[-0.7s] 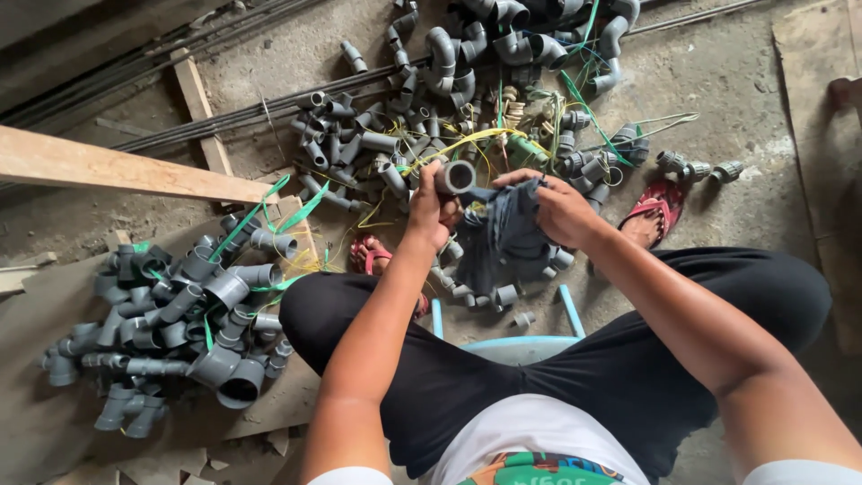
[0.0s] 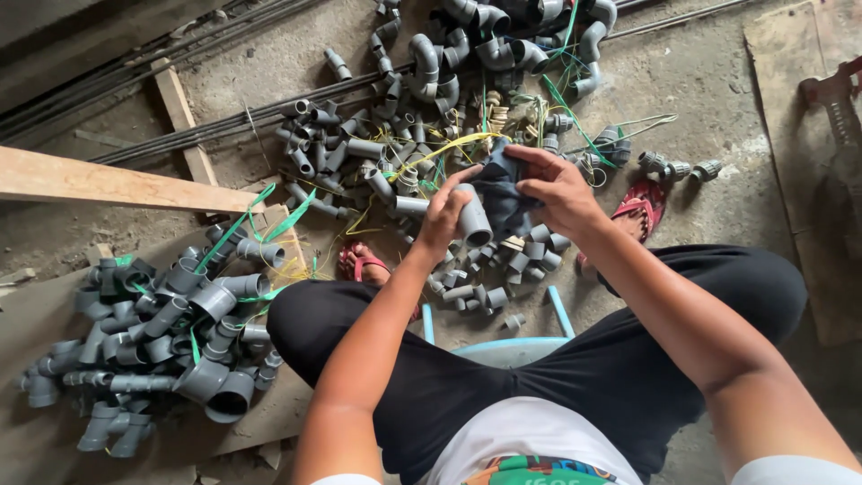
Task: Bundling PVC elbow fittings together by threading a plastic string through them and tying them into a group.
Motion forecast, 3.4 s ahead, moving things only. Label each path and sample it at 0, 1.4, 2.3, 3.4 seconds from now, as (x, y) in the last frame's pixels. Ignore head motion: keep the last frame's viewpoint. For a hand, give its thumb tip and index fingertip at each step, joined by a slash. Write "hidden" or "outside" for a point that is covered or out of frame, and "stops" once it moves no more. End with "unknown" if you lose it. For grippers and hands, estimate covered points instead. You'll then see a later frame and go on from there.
gray PVC pipe fitting: (473, 218) (483, 228) (489, 237) (457, 185)
dark blue-gray cloth rag: (502, 191) (483, 170) (485, 181) (488, 194)
left hand: (471, 194)/(481, 167) (489, 193)/(487, 198) (494, 214)/(487, 209) (441, 160)/(456, 182)
right hand: (511, 189)/(507, 142) (492, 203)/(496, 189) (494, 197)/(494, 178) (488, 204)/(481, 186)

